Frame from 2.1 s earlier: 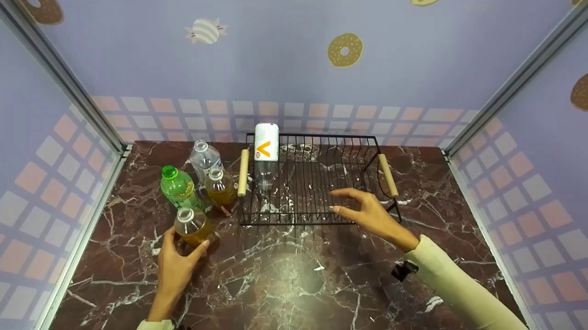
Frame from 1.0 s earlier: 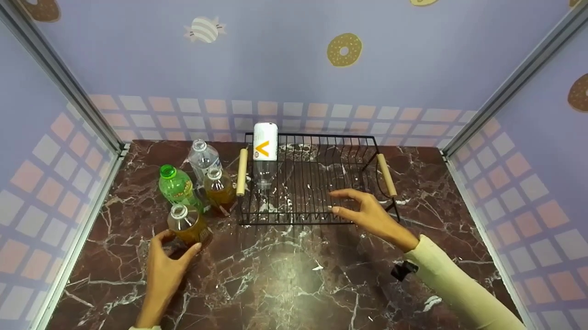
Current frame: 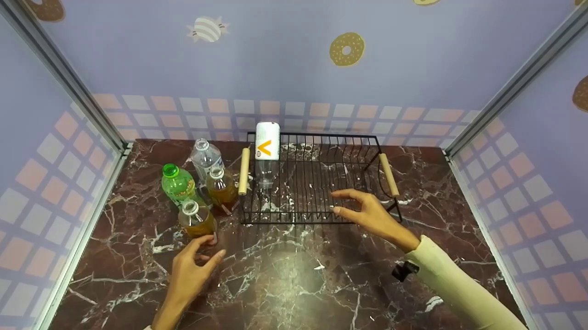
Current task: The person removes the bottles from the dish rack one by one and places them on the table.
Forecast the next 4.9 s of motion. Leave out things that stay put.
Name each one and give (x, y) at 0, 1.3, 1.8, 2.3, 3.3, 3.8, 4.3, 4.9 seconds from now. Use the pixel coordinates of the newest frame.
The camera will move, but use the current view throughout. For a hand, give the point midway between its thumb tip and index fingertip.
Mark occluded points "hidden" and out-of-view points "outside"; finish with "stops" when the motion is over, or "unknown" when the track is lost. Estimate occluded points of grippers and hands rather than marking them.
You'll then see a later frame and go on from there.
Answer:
left hand: (216, 239) (242, 206) (246, 199) (251, 195) stops
right hand: (330, 198) (330, 199) (331, 199) (332, 190) (324, 178) (320, 173) (315, 170) (301, 167)

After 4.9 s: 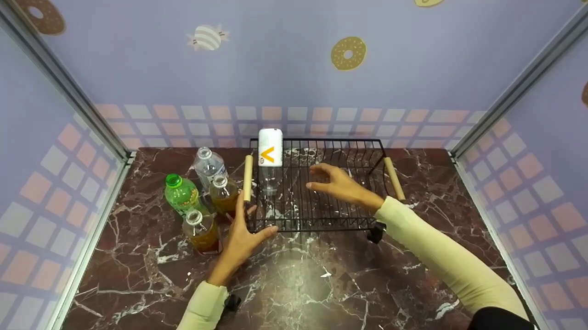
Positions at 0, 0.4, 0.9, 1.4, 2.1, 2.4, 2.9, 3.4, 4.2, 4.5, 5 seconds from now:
clear bottle with white label and orange V: (270, 159) (270, 159) (270, 159) (270, 159) (270, 159) (270, 159) (268, 159) (276, 156) (307, 162) (316, 166) (323, 172)
right hand: (305, 174) (300, 170) (294, 164) (285, 162) (274, 159) (271, 160) (264, 162) (272, 155) (305, 162) (314, 166) (321, 172)

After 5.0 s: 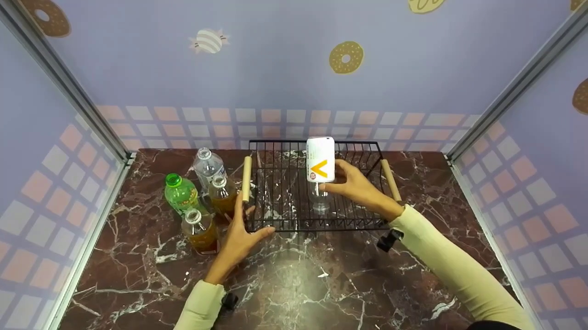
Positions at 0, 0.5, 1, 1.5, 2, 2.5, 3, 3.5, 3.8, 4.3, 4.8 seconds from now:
clear bottle with white label and orange V: (321, 173) (326, 181) (325, 186) (325, 187) (327, 190) (322, 201) (321, 205) (321, 211) (321, 213) (320, 218) (318, 225)
left hand: (254, 205) (254, 205) (254, 205) (253, 205) (253, 205) (253, 206) (258, 210) (270, 211) (280, 214) (292, 219) (299, 225)
right hand: (319, 173) (324, 178) (326, 184) (327, 185) (329, 188) (329, 192) (330, 195) (331, 198) (331, 199) (329, 204) (325, 209)

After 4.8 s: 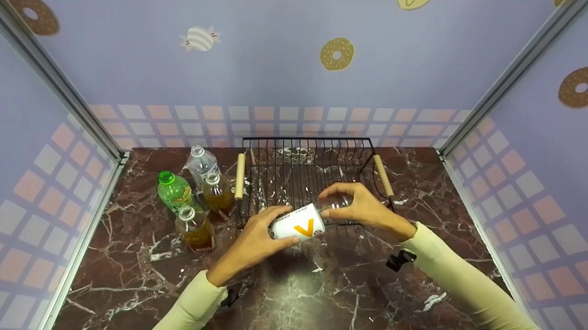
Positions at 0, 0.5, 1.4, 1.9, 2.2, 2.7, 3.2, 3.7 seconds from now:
clear bottle with white label and orange V: (311, 220) (311, 226) (312, 238) (313, 242) (313, 244) stops
left hand: (292, 220) (297, 224) (310, 239) (310, 242) stops
right hand: (318, 204) (315, 210) (309, 213) (312, 208) (315, 205) (319, 202) (325, 203) (329, 207)

